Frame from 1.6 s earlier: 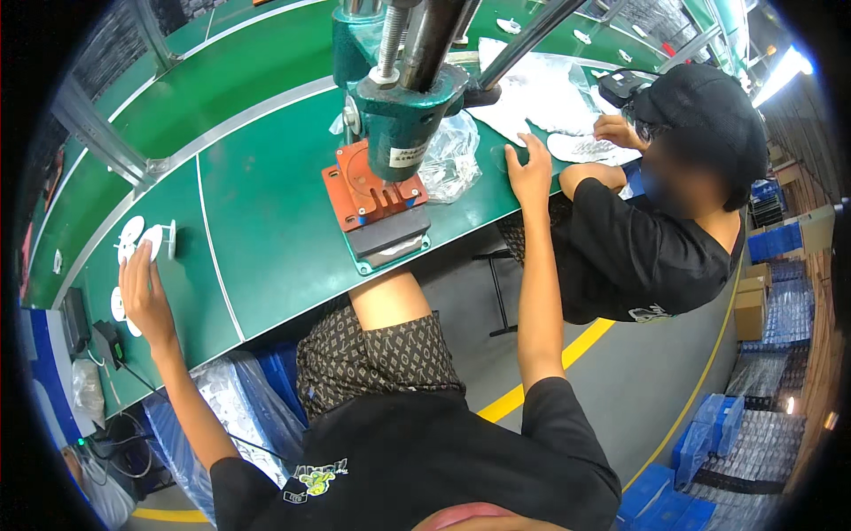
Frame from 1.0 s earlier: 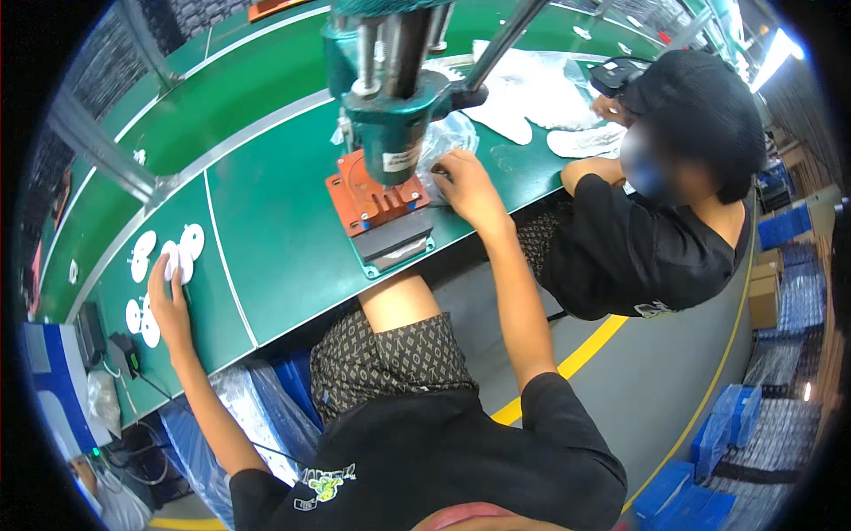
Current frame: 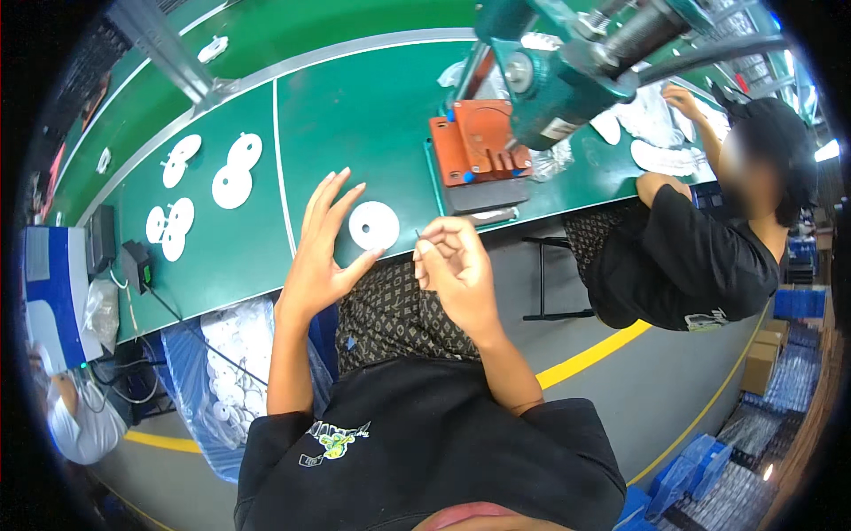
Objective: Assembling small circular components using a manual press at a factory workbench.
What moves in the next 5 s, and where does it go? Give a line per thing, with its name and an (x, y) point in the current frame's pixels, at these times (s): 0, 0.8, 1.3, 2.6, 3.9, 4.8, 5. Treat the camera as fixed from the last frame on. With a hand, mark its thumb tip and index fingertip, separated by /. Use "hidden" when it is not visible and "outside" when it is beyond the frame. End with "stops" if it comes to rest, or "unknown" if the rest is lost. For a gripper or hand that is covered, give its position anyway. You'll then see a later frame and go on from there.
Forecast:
white plastic disc: (374, 226) (376, 227) (395, 237) (498, 136) (491, 261) (609, 136) (617, 134)
left hand: (375, 251)/(365, 191) (376, 252)/(369, 219) (383, 264)/(384, 233) (510, 170)/(504, 110) (452, 261)/(463, 240) (250, 181)/(243, 158) (239, 183)/(227, 159)
right hand: (422, 247)/(423, 226) (378, 249)/(375, 228) (457, 268)/(481, 232) unknown

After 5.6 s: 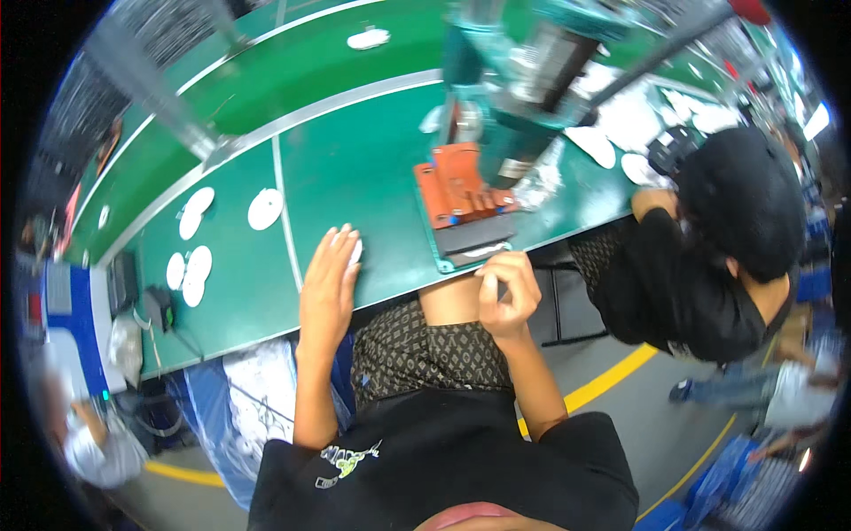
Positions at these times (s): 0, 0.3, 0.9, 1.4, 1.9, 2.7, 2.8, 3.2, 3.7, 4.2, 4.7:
white plastic disc: (355, 252) (352, 259) (331, 255) (338, 264) (338, 261) (369, 261) (374, 259) (370, 262) (366, 264) (427, 240) (490, 195)
small metal pin: hidden hidden hidden hidden hidden (444, 272) (442, 257) (394, 275) (376, 274) hidden hidden
left hand: (351, 266)/(352, 237) (350, 271)/(351, 237) (374, 266)/(365, 239) (375, 265)/(363, 253) (372, 261)/(361, 254) (374, 278)/(368, 268) (375, 281)/(368, 272) (377, 284)/(369, 266) (378, 286)/(357, 249) (421, 267)/(422, 247) (483, 221)/(489, 184)
right hand: (486, 267)/(485, 267) (544, 176)/(550, 171) (539, 168)/(533, 160) (533, 167)/(527, 160) (553, 138)/(552, 135) (473, 280)/(451, 266) (468, 263)/(443, 249) (408, 272)/(410, 255) (384, 278)/(393, 270) (444, 303)/(454, 278) (604, 216)/(636, 202)

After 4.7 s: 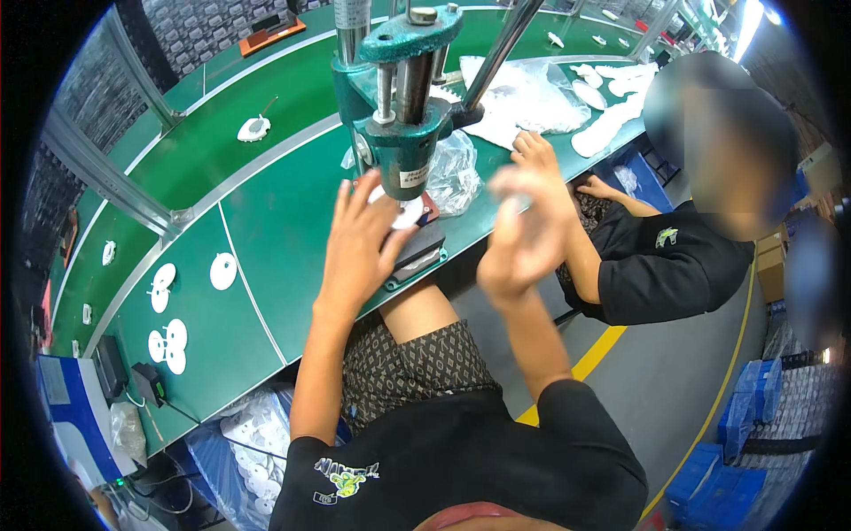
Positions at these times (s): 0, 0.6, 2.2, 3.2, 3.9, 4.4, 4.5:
white plastic disc: (403, 208) (392, 203) (522, 159) hidden hidden hidden hidden
white plastic disc: (223, 271) (223, 271) (223, 271) (324, 290) (294, 274) stops
metal press lever with red knob: (503, 48) (534, 178) (508, 31) stops
left hand: (411, 234)/(407, 199) (394, 230)/(384, 190) (322, 298)/(301, 267) (316, 308)/(314, 294) (300, 272)/(277, 250) (313, 277)/(285, 253) (311, 280)/(283, 256)
right hand: (502, 195)/(523, 172) (654, 273)/(594, 283) (506, 166)/(522, 151) (452, 221)/(452, 217) (432, 178)/(437, 174) (431, 181)/(436, 167) (448, 181)/(458, 166)

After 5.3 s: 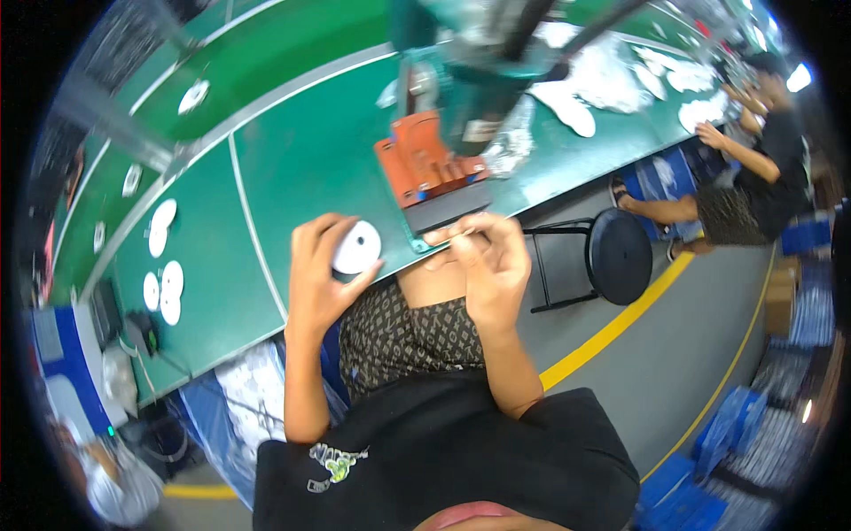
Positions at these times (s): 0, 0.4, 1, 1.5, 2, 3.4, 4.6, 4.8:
white plastic disc: (355, 247) (363, 256) (369, 250) (459, 182) (462, 162) (450, 184) (587, 129) hidden
white plastic disc: (170, 308) (170, 308) (170, 308) (170, 308) (170, 308) (170, 308) (170, 284) (175, 284)
small metal pin: (452, 236) (395, 248) hidden hidden hidden hidden hidden hidden
left hand: (369, 264)/(349, 222) (381, 277)/(373, 231) (362, 262)/(349, 223) (406, 201)/(423, 181) (436, 180)/(435, 150) (434, 207)/(429, 170) (208, 263)/(186, 253) (201, 260)/(179, 249)
right hand: (456, 237)/(465, 217) (405, 254)/(406, 245) (359, 274)/(367, 243) (475, 213)/(487, 191) (469, 219)/(476, 197) (726, 61)/(743, 38) (575, 133)/(592, 120) (565, 139)/(582, 127)

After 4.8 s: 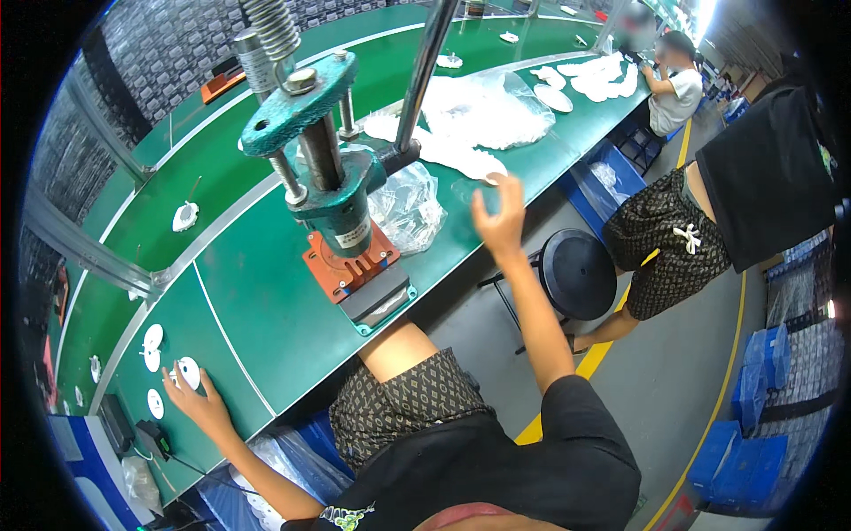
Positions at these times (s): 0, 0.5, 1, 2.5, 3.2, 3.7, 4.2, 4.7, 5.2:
white plastic disc: (174, 394) (192, 379) (285, 337) (297, 351) (302, 353) (303, 338) (336, 244) (347, 249) (366, 301)
metal press lever with red knob: (423, 69) (423, 69) (423, 69) (423, 69) (423, 69) (423, 69) (423, 69) (511, 175) (428, 81)
small metal pin: hidden hidden hidden (330, 366) (339, 349) hidden hidden hidden hidden
left hand: (193, 372)/(172, 364) (183, 385)/(181, 374) (274, 327)/(263, 314) (328, 360)/(301, 328) (332, 365)/(308, 330) (324, 357)/(313, 331) (371, 286)/(359, 254) (373, 274)/(348, 243) (375, 317)/(360, 288)
right hand: (473, 192)/(485, 175) (399, 223)/(400, 216) (401, 222)/(403, 217) (353, 359)/(351, 350) (345, 349)/(349, 342) (344, 371)/(337, 340) (443, 287)/(444, 263) (669, 210)/(606, 216) (453, 213)/(496, 133)

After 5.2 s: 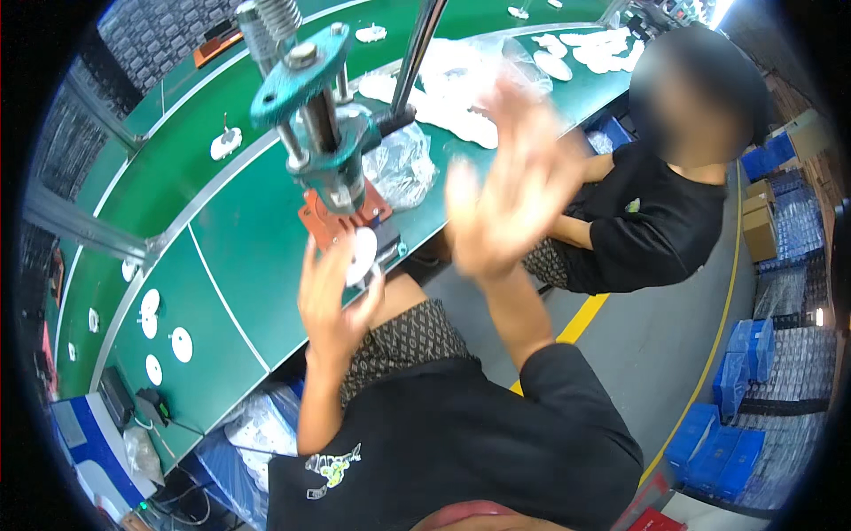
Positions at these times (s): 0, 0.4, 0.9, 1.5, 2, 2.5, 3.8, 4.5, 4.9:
white plastic disc: (359, 256) (461, 195) (490, 138) hidden hidden hidden hidden hidden hidden
white plastic disc: (181, 344) (181, 344) (180, 351) (301, 270) (293, 265) (292, 262) (306, 293) (352, 221) (351, 216)
metal press lever with red knob: (416, 50) (416, 50) (416, 50) (416, 50) (416, 50) (416, 50) (416, 50) (416, 50) (450, 35)
left hand: (367, 272)/(353, 243) (373, 291)/(380, 262) (184, 346)/(165, 345) (288, 261)/(283, 255) (315, 276)/(280, 243) (308, 276)/(278, 245) (327, 307)/(314, 275) (373, 231)/(353, 211) (370, 230)/(355, 206)
right hand: (444, 174)/(488, 102) (451, 217)/(475, 181) (485, 151)/(504, 126) (401, 186)/(401, 177) (404, 185)/(408, 179) (406, 178)/(406, 176) (338, 301)/(332, 282) (495, 1)/outside outside

